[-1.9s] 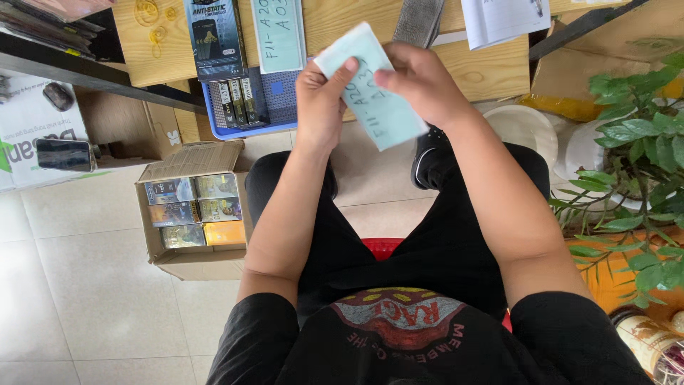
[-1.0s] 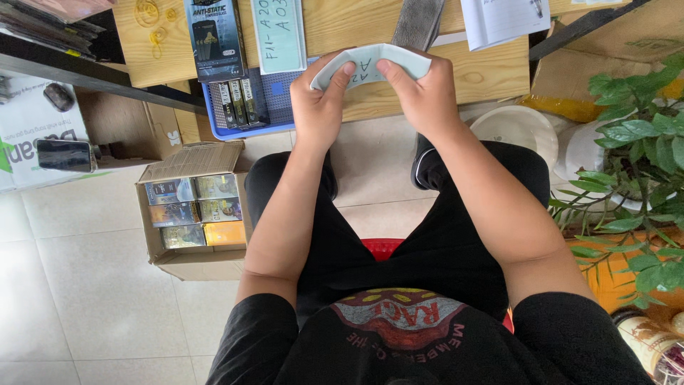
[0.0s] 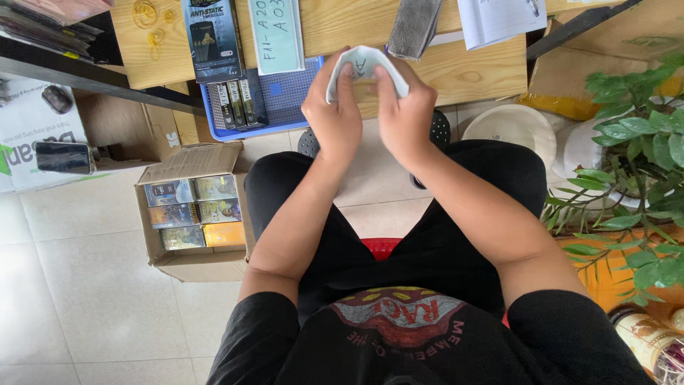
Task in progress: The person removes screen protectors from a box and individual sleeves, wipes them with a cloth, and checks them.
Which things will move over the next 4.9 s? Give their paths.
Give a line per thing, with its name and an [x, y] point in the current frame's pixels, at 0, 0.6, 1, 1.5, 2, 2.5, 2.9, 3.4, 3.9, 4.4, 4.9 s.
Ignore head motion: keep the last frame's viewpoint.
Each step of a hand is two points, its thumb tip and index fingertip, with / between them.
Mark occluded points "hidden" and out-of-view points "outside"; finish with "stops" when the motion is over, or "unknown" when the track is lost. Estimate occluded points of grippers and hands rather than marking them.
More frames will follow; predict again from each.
bunch of sleeved screen protectors: [366, 61] [366, 71] [366, 77] [363, 68] [372, 60] [367, 66] [363, 62] [365, 63] [364, 54] [362, 56] [345, 87]
left hand: [343, 69]/[346, 56] [345, 71]/[338, 68] [338, 76]/[323, 81] [331, 62]/[323, 62] [322, 53]/[330, 43] [316, 47]/[322, 46] [306, 42]/[313, 47] [309, 41]/[316, 43] [311, 52]/[316, 64] [312, 54]/[320, 57] [330, 53]/[320, 54]
right hand: [381, 71]/[372, 61] [399, 59]/[388, 58] [413, 54]/[396, 57] [411, 42]/[395, 46] [430, 29]/[407, 20] [419, 50]/[399, 34] [416, 52]/[400, 37] [414, 58]/[405, 54] [410, 34]/[411, 40] [407, 37]/[407, 42] [367, 108]/[367, 103]

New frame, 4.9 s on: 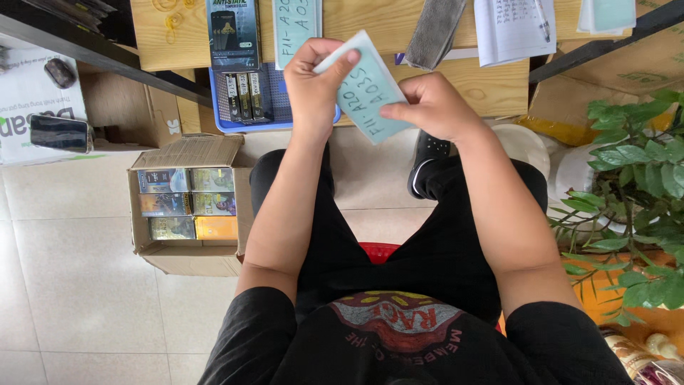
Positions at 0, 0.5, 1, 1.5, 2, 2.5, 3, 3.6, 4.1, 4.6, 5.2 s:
bunch of sleeved screen protectors: [366, 89] [396, 92] [399, 99] [395, 98] [398, 93] [397, 96] [391, 83] [402, 84] [397, 63] [396, 62] [395, 54]
left hand: [356, 54]/[346, 54] [380, 70]/[379, 79] [380, 74]/[381, 80] [380, 70]/[394, 71] [379, 68]/[386, 71] [382, 77]/[379, 87] [374, 65]/[376, 69] [380, 79]/[385, 78] [372, 68]/[374, 78] [372, 68]/[376, 75] [386, 88]/[390, 69]
right hand: [384, 111]/[383, 107] [413, 66]/[405, 61] [417, 72]/[406, 67] [418, 72]/[409, 69] [418, 64]/[413, 64] [416, 63]/[415, 65] [395, 82]/[391, 70] [411, 81]/[399, 69] [413, 73]/[405, 68] [414, 67]/[406, 68] [420, 77]/[400, 65]

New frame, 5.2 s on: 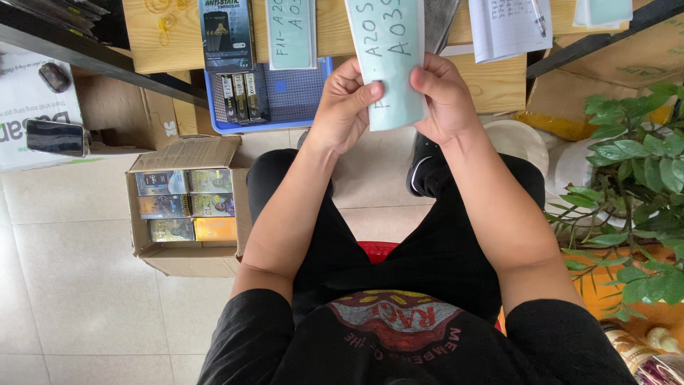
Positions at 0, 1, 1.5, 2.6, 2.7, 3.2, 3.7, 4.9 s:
bunch of sleeved screen protectors: [389, 51] [380, 37] [370, 39] [385, 54] [383, 53] [378, 56] [367, 52] [372, 3]
left hand: [380, 86]/[384, 67] [380, 69]/[354, 84] [369, 61]/[344, 84] [364, 61]/[363, 62] [363, 62]/[361, 57] [351, 60]/[355, 49] [324, 39]/[328, 59] [273, 43]/[261, 35]
right hand: [415, 74]/[395, 62] [393, 70]/[413, 88] [375, 89]/[381, 80] [400, 60]/[397, 49] [400, 62]/[395, 54] [400, 69]/[392, 59] [402, 62]/[398, 65] [358, 75]/[361, 43]

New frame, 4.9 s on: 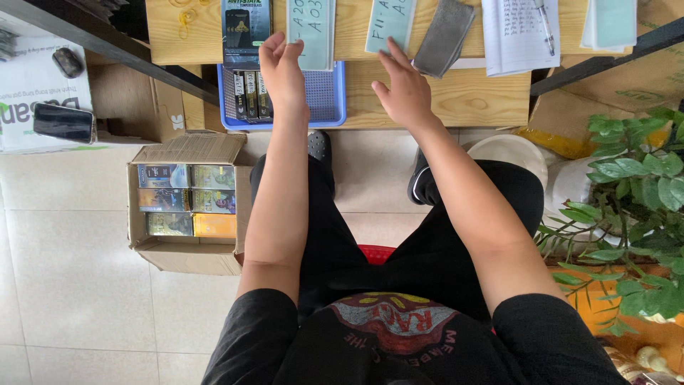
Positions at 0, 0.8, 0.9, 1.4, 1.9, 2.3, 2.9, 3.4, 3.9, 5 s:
white sleeve marked F11-A20S A03S: [311, 26] [308, 28] [308, 26] [338, 40] [346, 78] [375, 87] [416, 135] [412, 146] [322, 51] [345, 38]
green tempered glass screen protector: hidden hidden hidden hidden hidden [376, 28] [440, 84] [516, 52] [493, 67] [423, 92]
left hand: [296, 45]/[283, 37] [300, 62]/[295, 73] [300, 65]/[296, 74] [347, 85]/[329, 77] [318, 47]/[357, 34] [338, 51]/[398, 53] [395, 79]/[458, 111] [414, 141]/[429, 133] [318, 31]/[288, 7] [393, 81]/[442, 82]
right hand: [374, 81]/[379, 52] [382, 80]/[391, 50] [380, 80]/[391, 49] [380, 52]/[376, 60] [371, 109]/[360, 111] [375, 116]/[371, 114] [479, 78]/[432, 35] [598, 18]/outside [569, 23]/outside [494, 47]/[461, 19]

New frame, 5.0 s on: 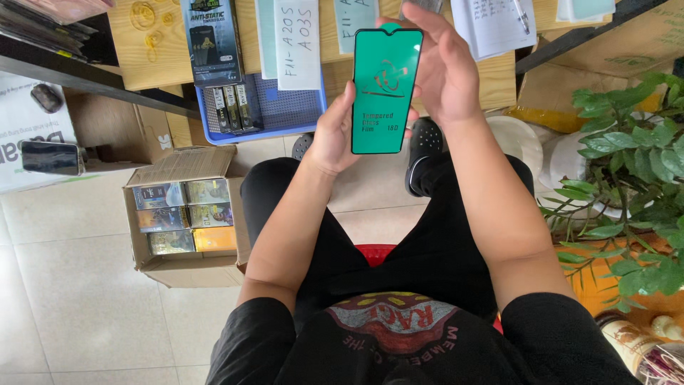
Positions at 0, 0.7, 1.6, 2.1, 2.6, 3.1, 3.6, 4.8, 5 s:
green tempered glass screen protector: [385, 90] [365, 85] [341, 76] [375, 97] [366, 94] [297, 66] [366, 92] [314, 72] [309, 69]
left hand: [351, 83]/[405, 77] [330, 80]/[373, 70] [301, 64]/[348, 46] [348, 87]/[388, 84] [345, 83]/[383, 74] [262, 56]/[317, 37] [333, 74]/[379, 74] [299, 56]/[321, 74] [286, 55]/[317, 48]
right hand: [447, 37]/[411, 11] [375, 120]/[355, 64] [347, 144]/[317, 95] [384, 104]/[372, 41] [371, 110]/[356, 51] [324, 174]/[294, 132] [400, 83]/[396, 20] [359, 185]/[322, 139] [363, 177]/[325, 129]

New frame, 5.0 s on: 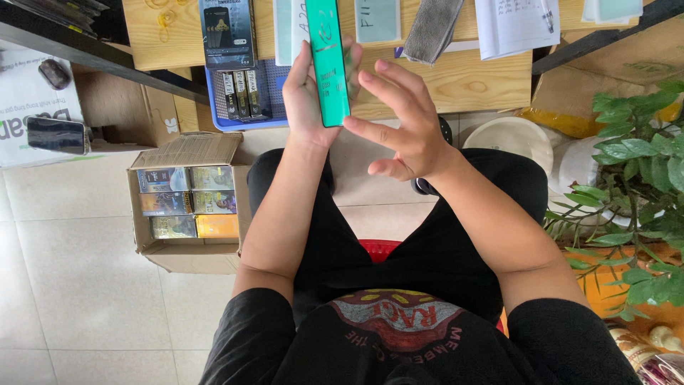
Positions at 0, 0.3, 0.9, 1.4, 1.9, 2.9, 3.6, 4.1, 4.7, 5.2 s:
green tempered glass screen protector: [327, 59] [318, 52] [319, 58] [318, 60] [309, 57] [378, 74] [419, 83] [447, 82] [436, 92] [430, 92]
left hand: [305, 44]/[337, 38] [283, 41]/[328, 8] [276, 47]/[336, 29] [284, 46]/[327, 34] [266, 42]/[325, 30] [366, 85]/[366, 23] [417, 141]/[415, 58] [412, 121]/[398, 53] [397, 90]/[395, 80] [397, 87]/[392, 85]
right hand: [380, 173]/[343, 122] [386, 127]/[368, 80] [372, 127]/[357, 80] [354, 150]/[333, 107] [376, 126]/[355, 89] [403, 126]/[366, 90] [444, 76]/[424, 24] [497, 33]/[442, 4] [483, 41]/[426, 23] [475, 34]/[419, 20]

